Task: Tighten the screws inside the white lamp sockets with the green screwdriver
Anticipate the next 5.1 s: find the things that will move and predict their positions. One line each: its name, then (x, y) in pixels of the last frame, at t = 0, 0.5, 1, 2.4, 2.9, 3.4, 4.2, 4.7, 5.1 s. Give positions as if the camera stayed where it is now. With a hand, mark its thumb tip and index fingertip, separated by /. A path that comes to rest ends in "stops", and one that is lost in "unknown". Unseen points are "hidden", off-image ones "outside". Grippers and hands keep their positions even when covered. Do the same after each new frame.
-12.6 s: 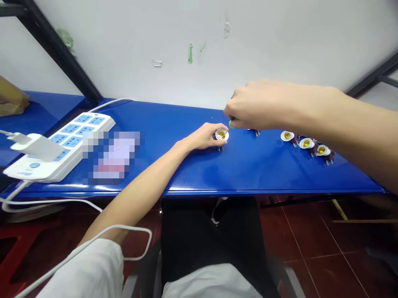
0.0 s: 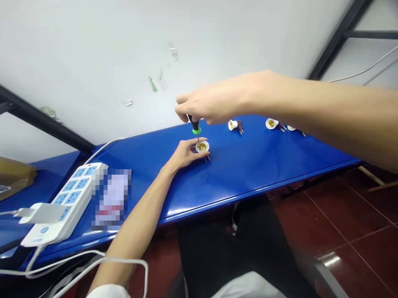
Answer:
green and black screwdriver: (196, 127) (196, 129) hidden (195, 132) (211, 117) (226, 138) (211, 146) stops
white lamp socket with brown plug: (203, 148) (202, 148) (202, 148) (196, 142) (188, 139) (185, 141) (192, 139) (208, 131) (204, 130)
left hand: (210, 154)/(207, 140) (210, 154)/(208, 140) (210, 154)/(207, 140) (204, 144)/(201, 138) (199, 140)/(195, 128) (197, 136)/(191, 131) (199, 141)/(195, 130) (201, 142)/(192, 124) (202, 143)/(196, 127)

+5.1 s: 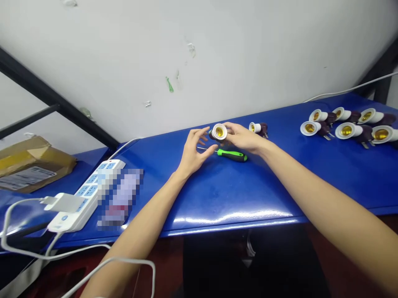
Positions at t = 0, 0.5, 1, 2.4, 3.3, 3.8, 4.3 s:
white lamp socket with brown plug: (218, 132) (216, 137) (225, 125) (274, 142) stops
white lamp socket with brown plug: (312, 128) (312, 128) (312, 128) (312, 128) (312, 128) (312, 128) (291, 124)
white lamp socket with brown plug: (320, 117) (320, 117) (320, 117) (320, 117) (320, 117) (320, 117) (287, 113)
white lamp socket with brown plug: (349, 131) (349, 131) (349, 131) (349, 131) (349, 131) (349, 131) (315, 127)
white lamp socket with brown plug: (342, 114) (342, 114) (342, 114) (342, 114) (342, 114) (342, 114) (306, 111)
white lamp socket with brown plug: (372, 117) (372, 117) (372, 117) (372, 117) (366, 111) (363, 109) (327, 110)
white lamp socket with brown plug: (384, 135) (384, 135) (384, 135) (384, 135) (384, 135) (378, 129) (339, 129)
left hand: (217, 146)/(210, 128) (214, 144)/(212, 135) (220, 138)/(212, 132) (210, 140)/(214, 143) (210, 137)/(212, 136) stops
right hand: (217, 139)/(214, 133) (216, 146)/(214, 134) (209, 139)/(207, 131) (282, 112)/(276, 114) (305, 90)/(307, 85) (359, 102)/(352, 105) (317, 109)/(318, 106)

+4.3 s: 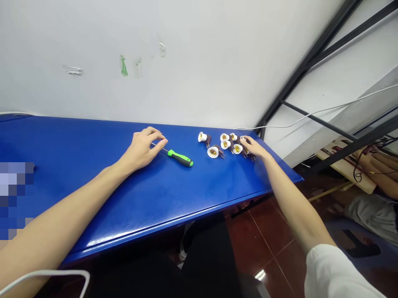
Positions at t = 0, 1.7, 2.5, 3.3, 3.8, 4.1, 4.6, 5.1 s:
green and black screwdriver: (175, 156) (174, 150) (169, 146) (172, 164) stops
white lamp socket with brown plug: (226, 145) (211, 152) stops
white lamp socket with brown plug: (225, 137) (208, 145) stops
white lamp socket with brown plug: (238, 149) (227, 146) (227, 146) hidden hidden hidden hidden hidden
white lamp socket with brown plug: (234, 138) (222, 134) (222, 134) hidden hidden hidden hidden hidden
white lamp socket with brown plug: (244, 141) (232, 137) (232, 137) hidden hidden hidden hidden hidden
white lamp socket with brown plug: (248, 152) (238, 147) (238, 147) hidden hidden hidden hidden hidden
right hand: (240, 139)/(240, 137) (177, 161)/(175, 145) (168, 159)/(169, 145) (166, 169)/(167, 154) (166, 174)/(167, 155) (166, 177)/(166, 155) (165, 175)/(165, 160) (165, 180)/(164, 162)

